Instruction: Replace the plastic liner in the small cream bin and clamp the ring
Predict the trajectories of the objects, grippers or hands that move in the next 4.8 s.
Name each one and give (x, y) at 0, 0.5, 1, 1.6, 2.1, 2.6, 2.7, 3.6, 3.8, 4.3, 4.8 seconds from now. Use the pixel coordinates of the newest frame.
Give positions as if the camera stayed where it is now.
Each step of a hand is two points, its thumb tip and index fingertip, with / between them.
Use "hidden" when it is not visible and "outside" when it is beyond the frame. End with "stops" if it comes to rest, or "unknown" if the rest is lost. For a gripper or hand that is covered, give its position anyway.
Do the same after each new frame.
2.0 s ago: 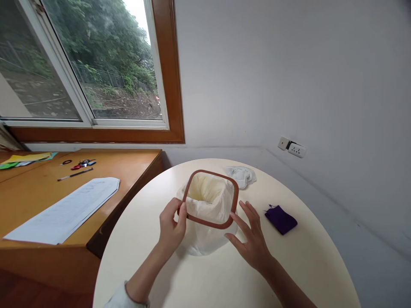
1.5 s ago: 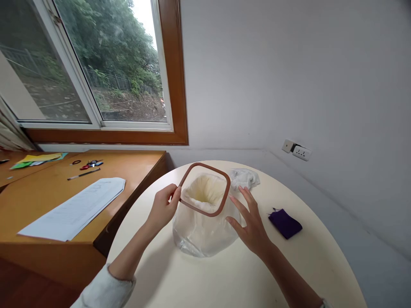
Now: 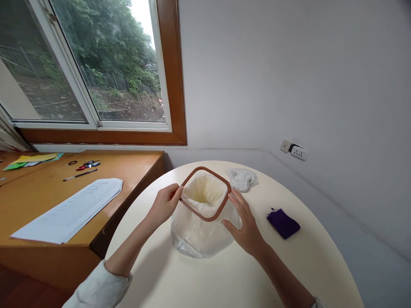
brown square clamp ring: (205, 194) (197, 186) (194, 189) (193, 218) (212, 201) (212, 196) (208, 195) (206, 189) stops
translucent white plastic liner: (202, 225) (202, 225) (202, 225) (202, 225) (202, 225) (202, 225) (202, 225) (202, 225) (202, 225) (201, 216) (199, 218)
left hand: (183, 187)/(177, 199) (176, 180)/(174, 190) (175, 180)/(173, 193) (181, 189)/(178, 203) (179, 204)/(189, 191) (190, 196)/(191, 178) (187, 187)/(189, 172) (193, 181)/(195, 172) (193, 182)/(195, 173) (193, 184)/(196, 173) (194, 186)/(198, 173)
right hand: (224, 219)/(229, 196) (234, 212)/(228, 196) (227, 219)/(220, 206) (213, 241)/(214, 240) (210, 231)/(211, 231) (209, 227)/(210, 224) (213, 220)/(217, 217) (212, 205)/(209, 208) (216, 203)/(209, 201) (222, 195)/(218, 185) (223, 194)/(218, 185)

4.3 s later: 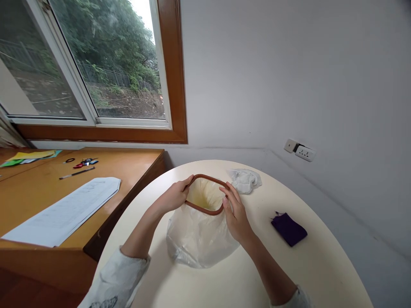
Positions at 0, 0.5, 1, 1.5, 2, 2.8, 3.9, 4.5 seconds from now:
translucent white plastic liner: (201, 233) (198, 236) (198, 237) (197, 236) (198, 238) (201, 238) (199, 240) (195, 241)
left hand: (193, 187)/(196, 175) (193, 189)/(199, 175) (192, 189)/(196, 175) (189, 188)/(195, 176) (188, 190)/(198, 179) (188, 192)/(198, 179) (190, 193)/(196, 188) (189, 194)/(196, 184)
right hand: (224, 201)/(220, 189) (225, 199)/(220, 189) (225, 199)/(220, 190) (225, 200)/(219, 196) (224, 197)/(219, 199) (226, 198)/(221, 195) (220, 204)/(216, 189) (224, 205)/(217, 192)

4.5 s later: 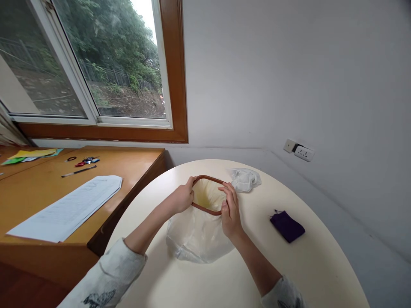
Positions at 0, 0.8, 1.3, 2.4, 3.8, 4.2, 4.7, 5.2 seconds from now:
brown square clamp ring: (209, 195) (204, 208) (207, 207) (218, 225) (269, 199) (279, 192) (288, 188) (290, 190)
small cream bin: (207, 208) (205, 221) (208, 220) (216, 228) (265, 216) (274, 211) (285, 208) (287, 207)
translucent white plastic liner: (200, 232) (205, 249) (208, 246) (213, 242) (266, 238) (271, 231) (284, 225) (284, 223)
dark purple cloth: (287, 226) (287, 226) (289, 224) hidden (327, 266) (329, 277) (324, 275) (323, 273)
left hand: (192, 191)/(198, 181) (183, 221)/(187, 208) (196, 230)/(192, 230) (208, 248)/(201, 257) (280, 225)/(269, 223) (296, 214)/(284, 212) (306, 208)/(298, 207) (313, 207)/(291, 196)
right hand: (226, 201)/(219, 189) (242, 194)/(248, 179) (278, 225)/(282, 212) unknown

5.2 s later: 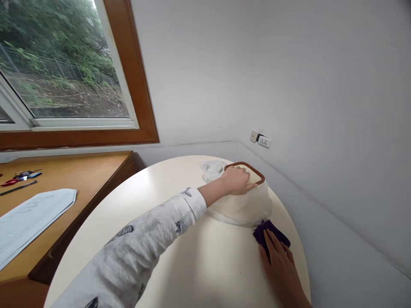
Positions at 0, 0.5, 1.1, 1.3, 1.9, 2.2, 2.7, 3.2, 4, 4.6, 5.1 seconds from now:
dark purple cloth: (272, 237) (268, 235) (260, 239) stops
left hand: (258, 186)/(244, 180) (185, 209)/(189, 193) (160, 271)/(164, 235) unknown
right hand: (261, 248)/(264, 233) (259, 243)/(262, 228) (193, 256)/(187, 227) (191, 256)/(186, 228) (191, 255)/(186, 231) (190, 253)/(185, 231) unknown

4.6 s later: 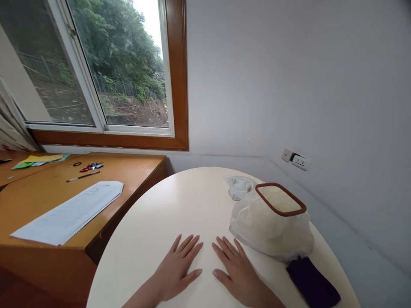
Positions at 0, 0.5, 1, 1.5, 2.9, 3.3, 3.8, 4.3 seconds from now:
brown square clamp ring: (281, 199) (281, 199) (281, 199) (283, 206) (221, 235) (222, 235) (225, 237) (225, 241)
small cream bin: (276, 214) (276, 214) (276, 214) (276, 216) (215, 231) (215, 231) (215, 231) (217, 235)
translucent white plastic liner: (272, 227) (272, 227) (272, 227) (259, 225) (198, 220) (199, 221) (199, 224) (199, 225)
left hand: (197, 271)/(205, 244) (197, 272)/(204, 244) (203, 255)/(209, 242) (204, 251)/(210, 239) (208, 250)/(198, 223) (207, 251)/(200, 226) (206, 248)/(198, 222) (208, 248)/(201, 226)
right hand: (217, 271)/(213, 245) (227, 254)/(219, 245) (279, 226)/(283, 212) (272, 228)/(276, 223) (220, 269)/(224, 272) (225, 273)/(229, 278) (230, 273)/(235, 280) (226, 276)/(227, 283)

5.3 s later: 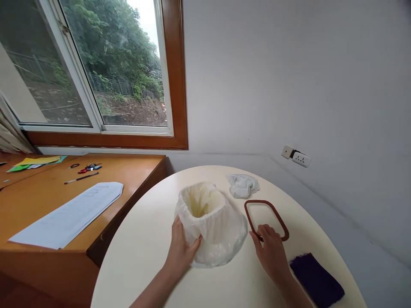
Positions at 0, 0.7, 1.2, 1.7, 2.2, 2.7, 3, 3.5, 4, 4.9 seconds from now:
brown square clamp ring: (266, 221) (269, 234) stops
small cream bin: (204, 213) (201, 211) (203, 211) (202, 210) (197, 221) stops
translucent white plastic liner: (211, 228) (210, 225) (210, 225) (210, 224) (206, 227) (205, 229) (203, 228) (200, 199) (197, 204) (201, 241)
left hand: (199, 234)/(187, 213) (195, 231)/(182, 210) (193, 229)/(180, 210) (192, 229)/(179, 209) (175, 226)/(170, 211) (177, 223)/(176, 223) (177, 214)/(177, 212) (164, 179)/(161, 181) (140, 197)/(135, 193) (206, 300)/(206, 303)
right hand: (252, 233)/(257, 239) (254, 239)/(260, 246) (255, 239)/(259, 245) (257, 241)/(255, 235) (253, 232)/(253, 222) (227, 211)/(227, 210) (223, 209)/(224, 206) (236, 178)/(232, 173) (258, 192)/(257, 192) (217, 283)/(202, 280)

